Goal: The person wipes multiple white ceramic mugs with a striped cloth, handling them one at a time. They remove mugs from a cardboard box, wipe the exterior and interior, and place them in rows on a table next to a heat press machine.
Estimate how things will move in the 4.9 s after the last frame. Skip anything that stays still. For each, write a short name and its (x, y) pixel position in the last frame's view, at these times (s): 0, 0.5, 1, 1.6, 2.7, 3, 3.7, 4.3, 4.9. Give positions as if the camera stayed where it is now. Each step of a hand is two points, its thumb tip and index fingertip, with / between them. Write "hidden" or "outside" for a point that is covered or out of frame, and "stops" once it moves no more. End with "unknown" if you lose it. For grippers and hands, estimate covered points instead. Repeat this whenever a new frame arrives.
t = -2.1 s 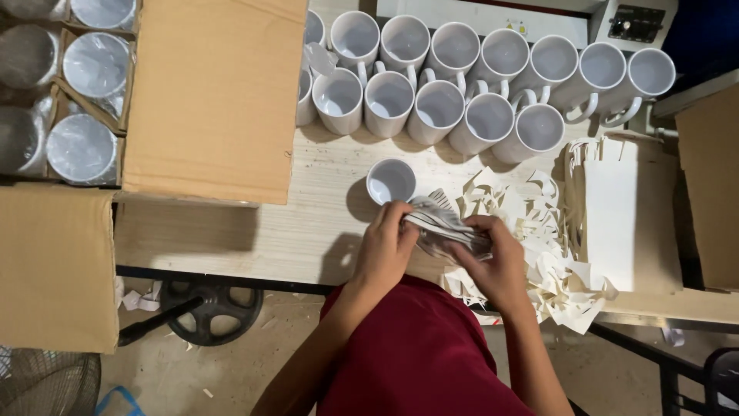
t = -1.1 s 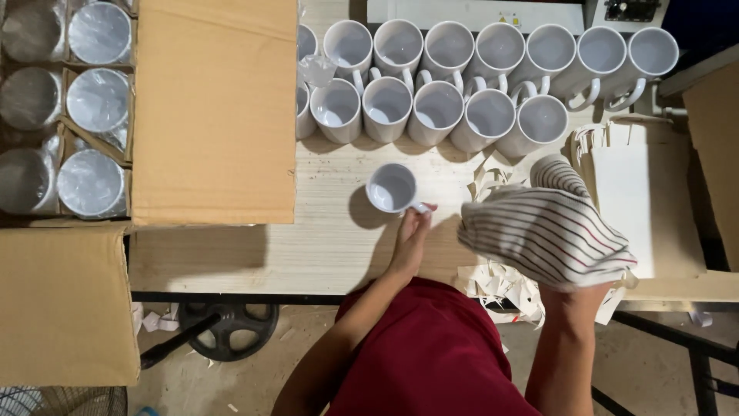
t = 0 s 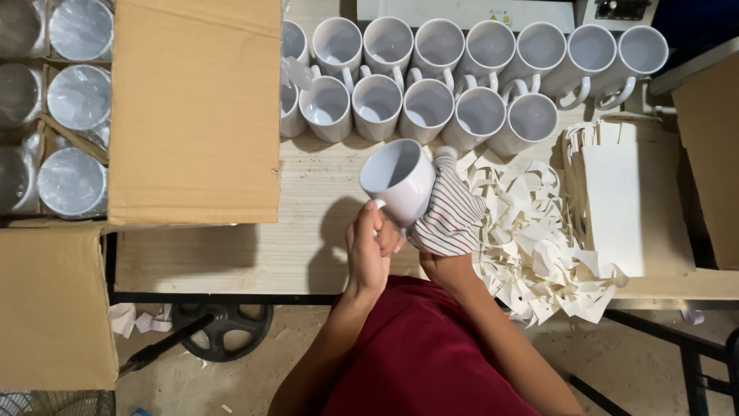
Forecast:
white ceramic mug: (400, 183) (410, 184) (415, 171) (469, 216) (435, 192) (423, 207) (419, 224) (410, 210) (369, 203)
striped cloth: (448, 211) (453, 183) (465, 199) (424, 190) (480, 214) (477, 170) (489, 174) (471, 204) (430, 235)
left hand: (366, 205)/(374, 229) (375, 205)/(381, 240) (389, 209)/(404, 238) (419, 229)/(424, 257) (445, 215)/(408, 162) (430, 221)/(412, 179) (393, 227)/(403, 177) (393, 237)/(393, 184) (392, 236)/(360, 190)
right hand: (425, 240)/(417, 227) (432, 217)/(423, 207) (421, 219)/(416, 202) (497, 201)/(503, 176) (485, 211)/(467, 200) (454, 206)/(444, 208) (460, 203)/(458, 182) (463, 202)/(448, 197) (400, 277)/(394, 267)

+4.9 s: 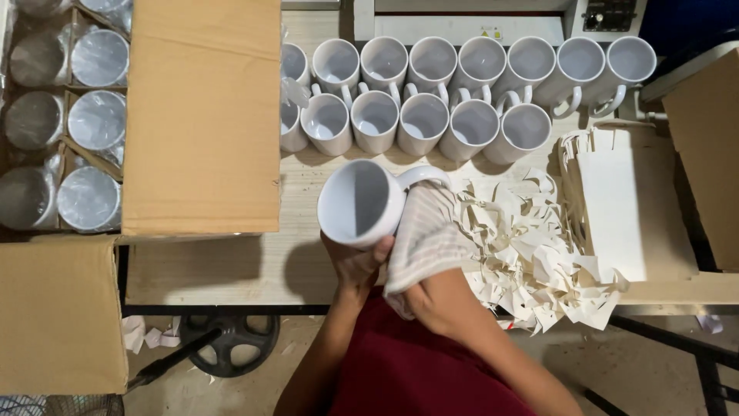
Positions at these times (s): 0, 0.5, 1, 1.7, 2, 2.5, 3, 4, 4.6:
white ceramic mug: (364, 206) (397, 230) (385, 216) (386, 221) (384, 223) (379, 217) (397, 240) (404, 211) (388, 203)
striped cloth: (427, 237) (448, 203) (460, 223) (456, 236) (453, 238) (458, 226) (457, 227) (449, 207) (431, 225)
left hand: (389, 238)/(358, 196) (425, 241)/(355, 195) (423, 251)/(360, 189) (347, 227)/(382, 202) (339, 205)/(401, 192) (366, 225)/(369, 196) (372, 231)/(388, 206) (381, 209)/(408, 206) (367, 204)/(388, 197)
right hand: (399, 280)/(393, 270) (447, 200)/(429, 187) (443, 232)/(442, 226) (436, 265)/(435, 229) (414, 268)/(416, 238) (438, 236)/(432, 226) (443, 242)/(450, 211) (446, 219)/(440, 208) (427, 239)/(425, 217)

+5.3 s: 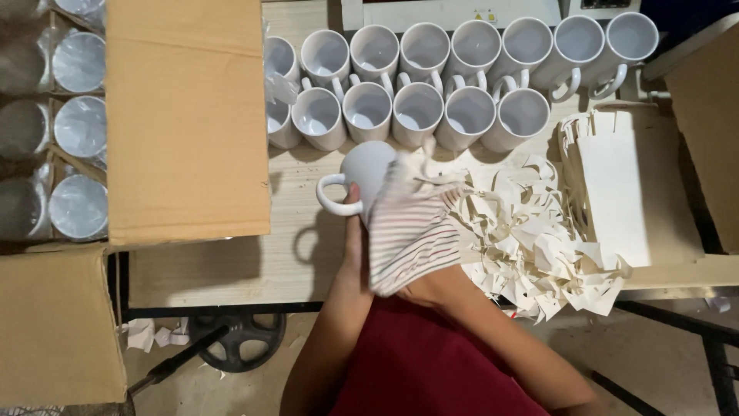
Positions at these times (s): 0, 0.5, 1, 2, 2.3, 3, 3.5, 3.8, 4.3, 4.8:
white ceramic mug: (369, 179) (362, 171) (363, 192) (369, 254) (366, 223) (412, 247) (390, 221) (393, 221) (401, 227) (369, 219)
striped cloth: (411, 229) (406, 234) (408, 255) (417, 216) (412, 216) (422, 186) (441, 233) (439, 223) (449, 216) (441, 221)
left hand: (349, 187)/(404, 184) (336, 184)/(394, 176) (334, 211)/(383, 192) (393, 291)/(371, 207) (399, 248)/(341, 190) (423, 279)/(383, 210) (422, 261)/(358, 191) (427, 259)/(375, 199) (408, 258)/(363, 199) (370, 239)/(362, 199)
right hand: (383, 260)/(388, 232) (378, 273)/(378, 252) (398, 265)/(402, 248) (426, 255)/(419, 234) (389, 255)/(389, 227) (437, 202)/(419, 178) (429, 237)/(411, 228) (437, 214)/(403, 226) (454, 225)/(431, 213) (439, 241)/(423, 224)

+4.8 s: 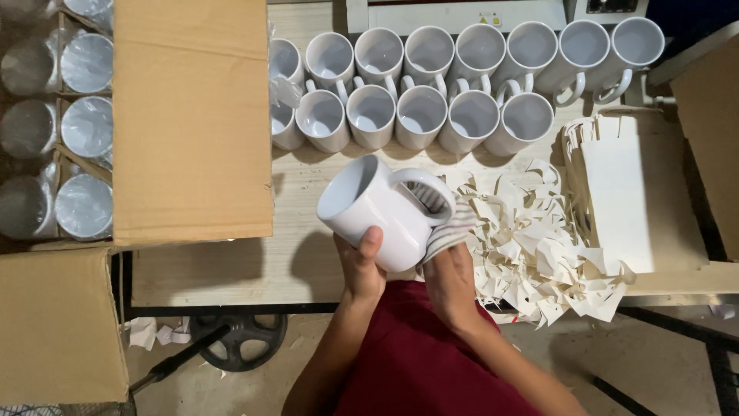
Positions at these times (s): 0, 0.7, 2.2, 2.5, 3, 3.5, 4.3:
white ceramic mug: (374, 215) (350, 225) (407, 222) (410, 216) (376, 209) (417, 225) (571, 186)
striped cloth: (446, 220) (456, 211) (455, 189) (456, 192) (439, 208) (449, 191) (438, 229)
left hand: (375, 234)/(367, 196) (375, 253)/(349, 209) (431, 276)/(363, 176) (433, 261)/(389, 174) (414, 237)/(341, 185) (448, 258)/(386, 199) (443, 257)/(425, 208)
right hand: (442, 240)/(427, 222) (424, 225)/(443, 202) (459, 183)/(423, 179) (462, 198)/(430, 189) (422, 241)/(409, 230) (432, 277)/(442, 206) (527, 215)/(595, 168)

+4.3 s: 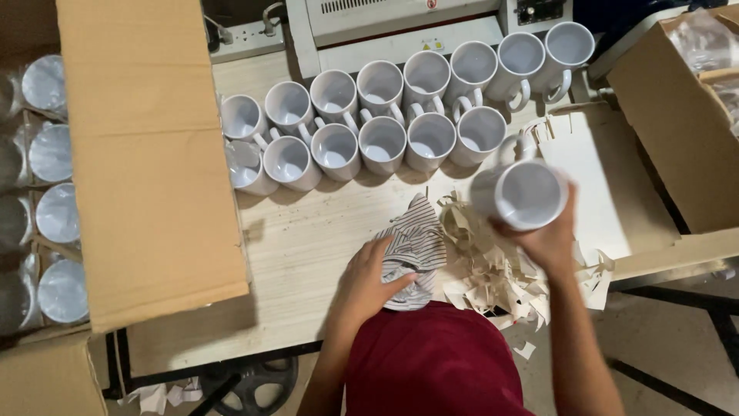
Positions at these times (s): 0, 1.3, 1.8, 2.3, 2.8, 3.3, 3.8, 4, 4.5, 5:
white ceramic mug: (522, 194) (574, 107) (583, 61) (601, 50) (574, 50) (550, 65) (542, 70) (541, 74) (541, 82) (533, 94)
striped cloth: (410, 252) (413, 227) stops
left hand: (416, 282)/(392, 235) (465, 162)/(477, 137) (536, 177)/(530, 156) (576, 158)/(564, 112) (578, 157)/(569, 123) (571, 169)/(553, 140) (567, 171)/(534, 153) (562, 172)/(526, 158) (549, 177)/(533, 151) (508, 182)/(504, 163)
right hand: (487, 229)/(542, 173) (558, 138)/(611, 87) (570, 109)/(606, 44) (583, 104)/(635, 39) (560, 104)/(595, 42) (545, 115)/(563, 58) (534, 118)/(555, 65) (529, 119)/(557, 67) (533, 129)/(558, 71) (523, 140)/(550, 80)

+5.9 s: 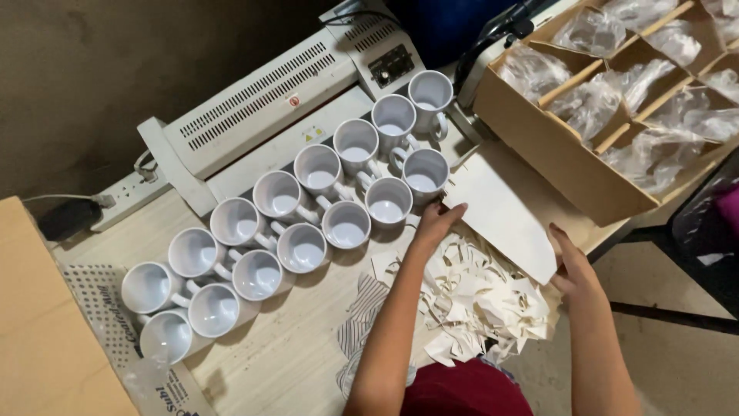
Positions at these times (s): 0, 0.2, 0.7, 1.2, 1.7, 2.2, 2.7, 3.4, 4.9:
stack of paper sheets: (506, 216) (510, 208) (508, 197) (507, 201) (517, 219) (480, 201) (491, 178) (487, 199) (452, 197)
left hand: (465, 206)/(458, 199) (476, 193)/(470, 185) (497, 188)/(463, 194) (494, 195)/(484, 202) (497, 219)/(487, 201) (456, 225)/(442, 199) (450, 215)/(442, 193) (426, 241)/(414, 212) (429, 256)/(417, 236)
right hand: (556, 225)/(547, 237) (553, 221)/(542, 223) (545, 221)/(532, 226) (547, 234)/(532, 236) (541, 262)/(524, 255) (512, 259)/(502, 241) (518, 258)/(508, 226) (574, 291)/(516, 229) (510, 259)/(488, 238)

